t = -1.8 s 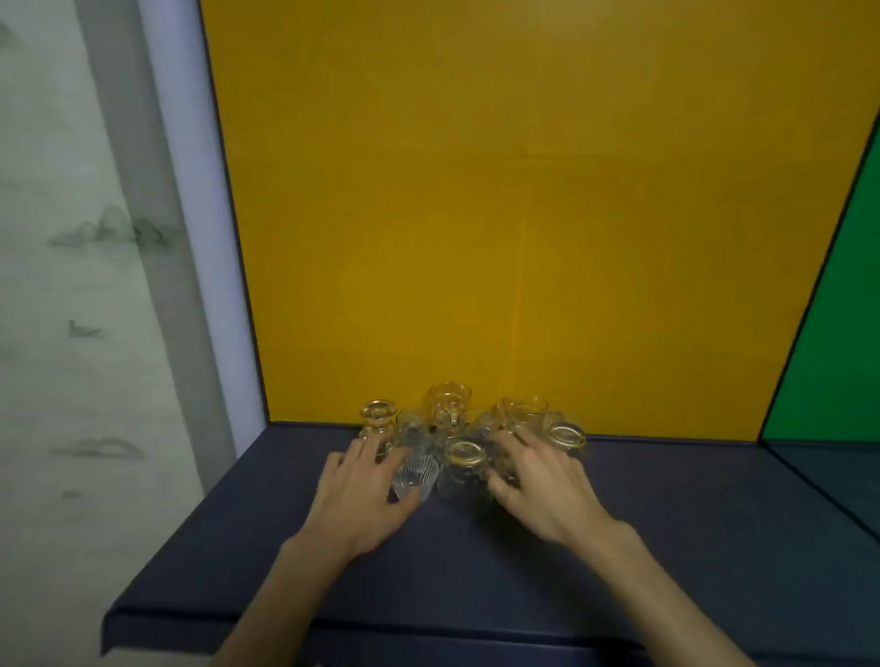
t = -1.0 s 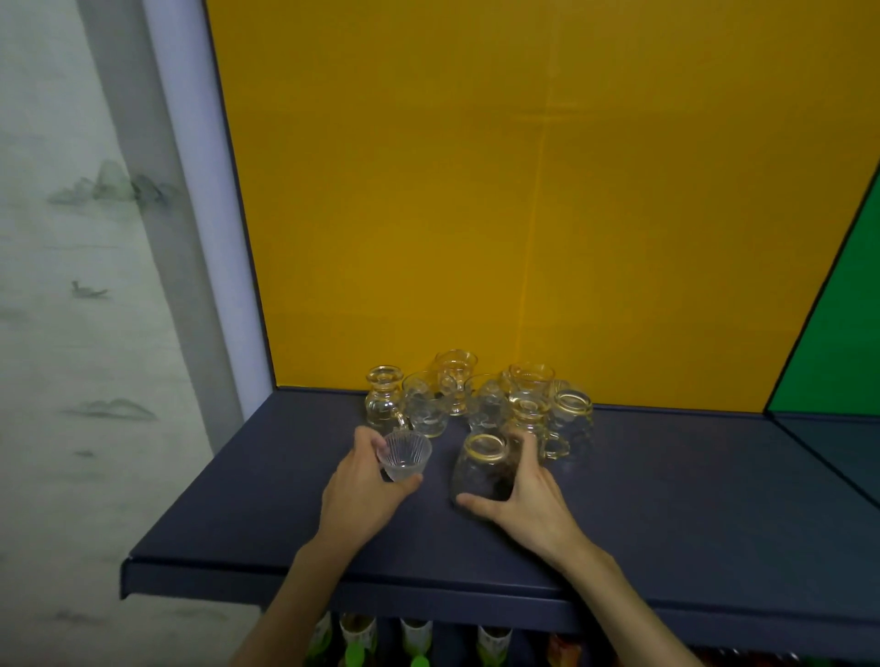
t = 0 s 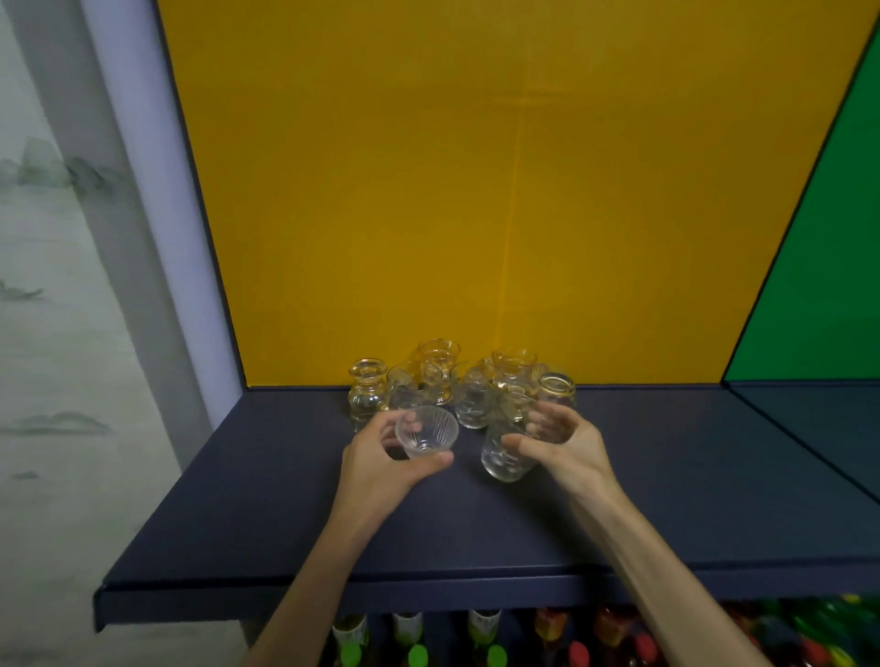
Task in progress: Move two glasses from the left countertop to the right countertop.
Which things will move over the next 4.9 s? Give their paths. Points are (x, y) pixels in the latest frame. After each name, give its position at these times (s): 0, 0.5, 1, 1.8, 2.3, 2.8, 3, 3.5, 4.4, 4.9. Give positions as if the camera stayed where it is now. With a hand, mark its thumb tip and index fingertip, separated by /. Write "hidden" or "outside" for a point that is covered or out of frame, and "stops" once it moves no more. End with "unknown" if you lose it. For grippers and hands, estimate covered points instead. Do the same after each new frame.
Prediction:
small ribbed glass cup: (426, 432) (592, 434) outside outside outside outside outside outside outside outside
clear glass tumbler: (510, 446) (680, 466) outside outside outside outside outside outside outside outside
left hand: (449, 460)/(420, 418) (617, 468)/(588, 419) outside outside outside outside outside outside outside outside
right hand: (501, 447)/(533, 407) (660, 473)/(699, 428) outside outside outside outside outside outside outside outside

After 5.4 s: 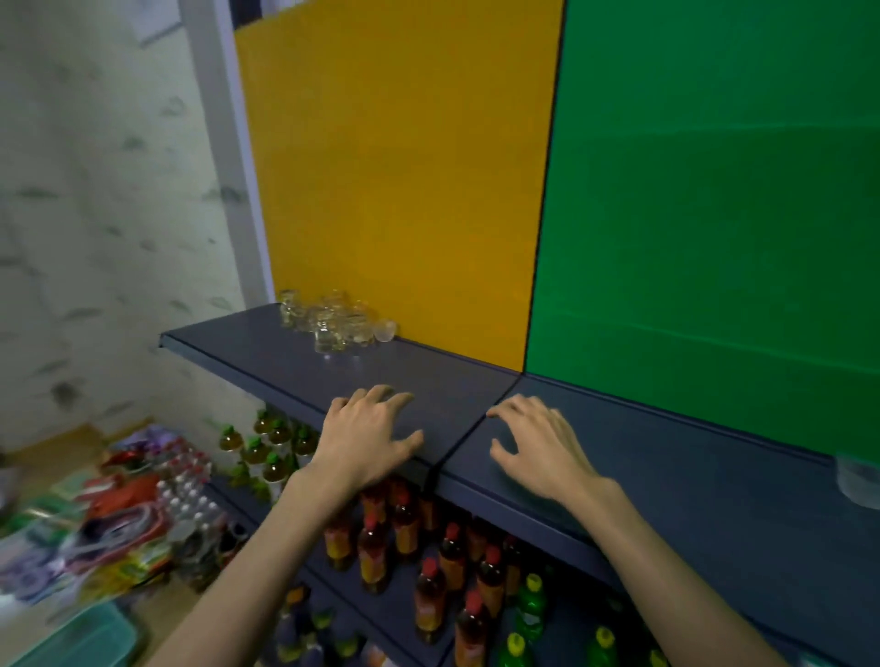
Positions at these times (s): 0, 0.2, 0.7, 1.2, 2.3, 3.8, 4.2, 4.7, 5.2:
amber footed glass mug: (326, 334) (326, 334) (326, 334) (326, 334) (311, 326) (395, 387) (494, 447) (630, 448) (662, 412)
clear glass tumbler: hidden hidden hidden (355, 328) (341, 331) (408, 399) (541, 548) (742, 576) outside
left hand: (425, 427)/(412, 387) (360, 418)/(350, 383) (312, 354)/(305, 329) (322, 323)/(310, 310) (303, 337)/(304, 329) (387, 392)/(418, 360) (494, 449)/(521, 407) (643, 453)/(653, 397) (683, 413)/(666, 369)
right hand: (488, 434)/(487, 404) (430, 421)/(432, 394) (377, 345)/(384, 326) (368, 332)/(377, 315) (325, 345)/(358, 337) (404, 396)/(464, 385) (524, 530)/(628, 527) (710, 548)/(817, 547) (844, 521)/outside

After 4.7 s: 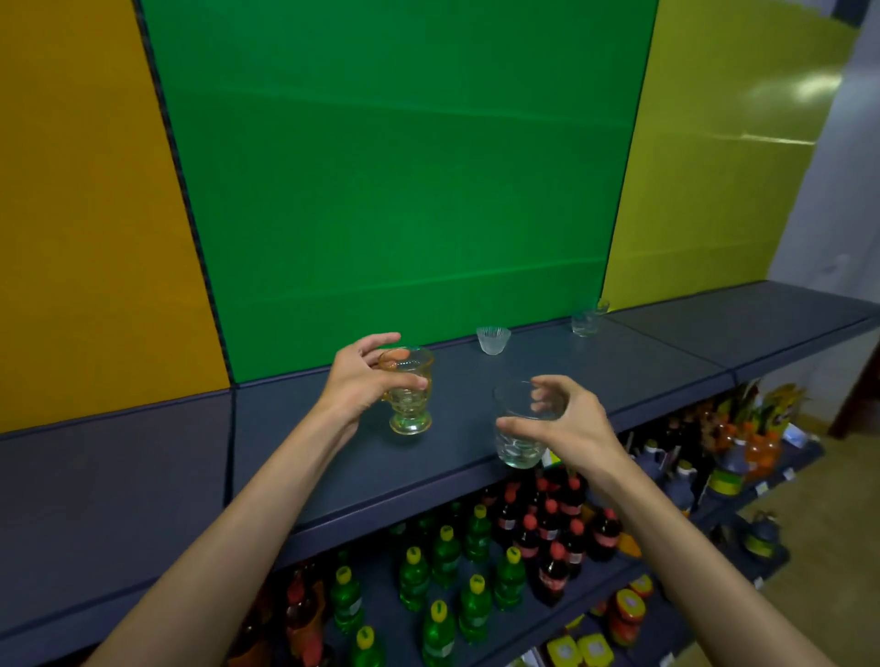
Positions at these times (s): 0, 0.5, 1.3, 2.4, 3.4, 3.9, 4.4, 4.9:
amber footed glass mug: (408, 391) (390, 355) (386, 349) stops
clear glass tumbler: (523, 424) (534, 358) (576, 320) hidden hidden hidden hidden hidden
left hand: (425, 387)/(401, 341) (407, 347)/(376, 319) (494, 306)/(465, 297) (514, 333)/(486, 318) (97, 569)/(23, 529) outside outside outside
right hand: (499, 421)/(529, 382) (514, 364)/(531, 341) (549, 330)/(556, 309) (532, 309)/(520, 290) (151, 520)/(126, 482) outside outside outside

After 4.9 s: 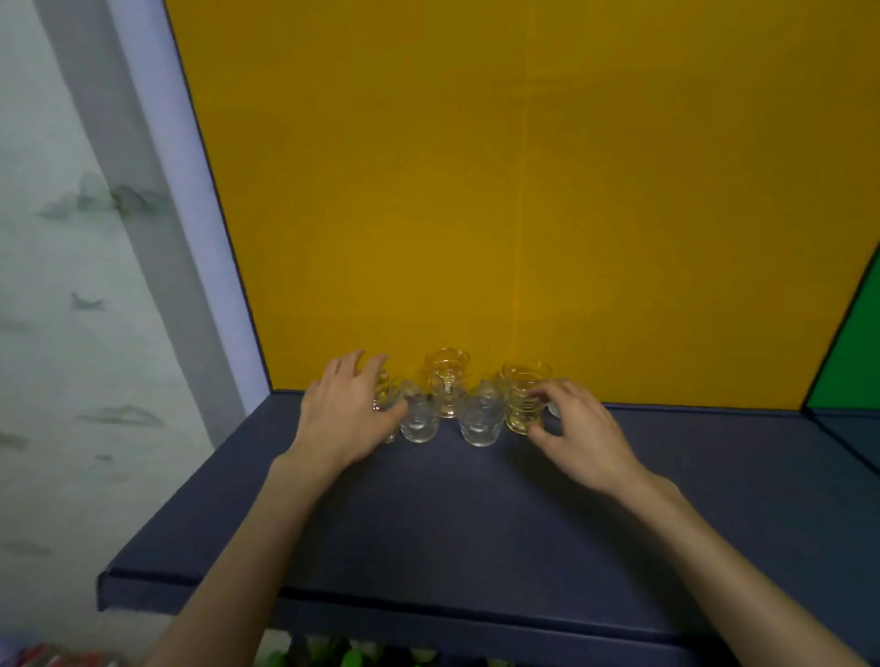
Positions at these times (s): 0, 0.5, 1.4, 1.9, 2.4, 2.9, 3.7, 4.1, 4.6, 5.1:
amber footed glass mug: (384, 396) (377, 405) (351, 444) (330, 454) (340, 424) (391, 432) (797, 569) outside outside outside
clear glass tumbler: (480, 417) (480, 417) (480, 417) (491, 430) (491, 433) (514, 445) outside outside outside outside
left hand: (407, 396)/(382, 350) (382, 411)/(384, 361) (350, 440)/(363, 402) (317, 460)/(333, 420) (362, 439)/(344, 397) (400, 444)/(388, 397) (873, 626)/(807, 512) outside outside outside
right hand: (525, 426)/(528, 395) (509, 456)/(523, 388) (488, 441)/(491, 403) (467, 446)/(503, 419) (459, 443)/(497, 403) (472, 452)/(517, 414) outside outside outside outside

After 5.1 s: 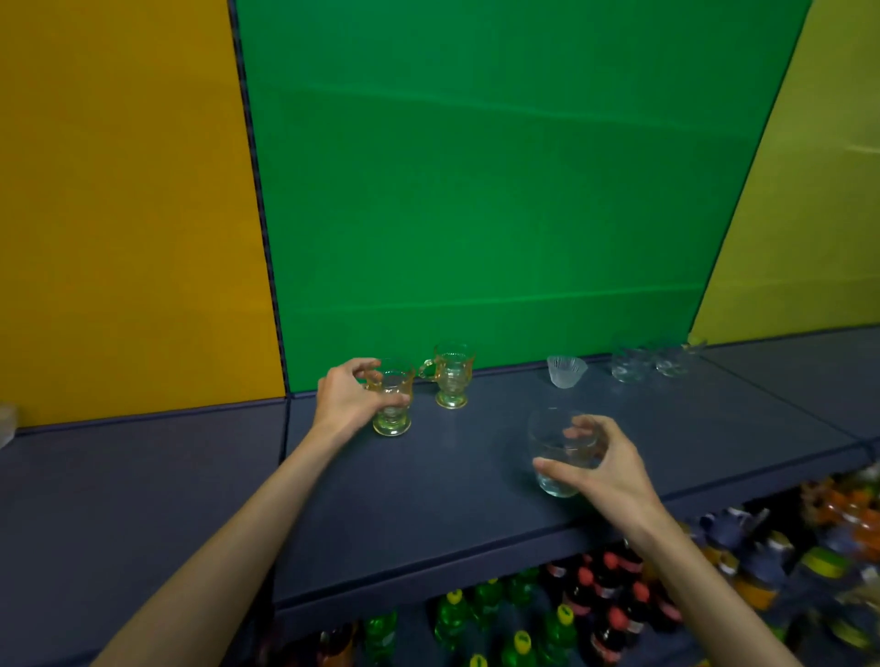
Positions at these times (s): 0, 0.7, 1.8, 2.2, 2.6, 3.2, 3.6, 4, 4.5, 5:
clear glass tumbler: (562, 452) (632, 426) (720, 387) (727, 381) (716, 373) (716, 373) hidden hidden hidden hidden
left hand: (412, 398)/(379, 365) (509, 375)/(470, 351) (677, 385)/(635, 360) (702, 394)/(658, 371) (726, 409)/(661, 383) (643, 532)/(551, 490) outside outside outside outside
right hand: (533, 468)/(566, 429) (623, 443)/(638, 405) (720, 395)/(728, 372) (746, 384)/(736, 346) (749, 380)/(723, 356) (636, 487)/(595, 451) (456, 642)/(418, 565) outside/(108, 613) outside outside

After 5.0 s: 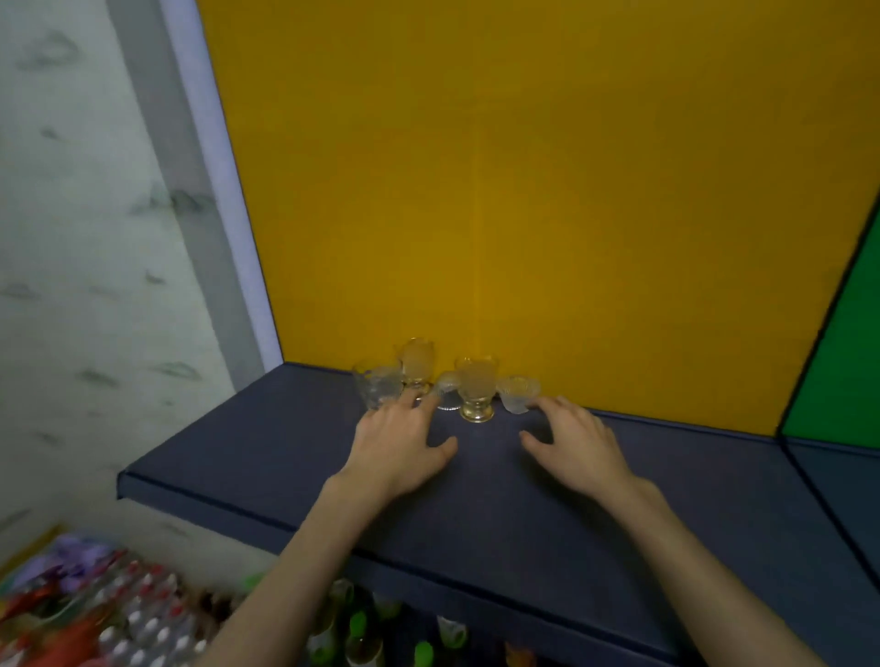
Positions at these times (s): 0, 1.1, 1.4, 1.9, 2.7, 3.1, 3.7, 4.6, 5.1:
small ribbed glass cup: (448, 392) (445, 421) (435, 421) (427, 401) (422, 416) (428, 417) (538, 441) outside outside
small ribbed glass cup: (518, 395) (518, 395) (522, 395) (520, 408) (541, 405) (542, 409) (634, 469) hidden hidden
left hand: (458, 435)/(441, 387) (455, 421)/(443, 388) (449, 436)/(435, 404) (442, 413)/(425, 374) (429, 439)/(423, 393) (432, 443)/(427, 394) (543, 483)/(536, 424) unknown
right hand: (519, 429)/(527, 400) (512, 427)/(525, 376) (512, 425)/(526, 399) (507, 428)/(525, 403) (505, 410)/(550, 405) (511, 418)/(552, 386) (604, 499)/(631, 446) unknown

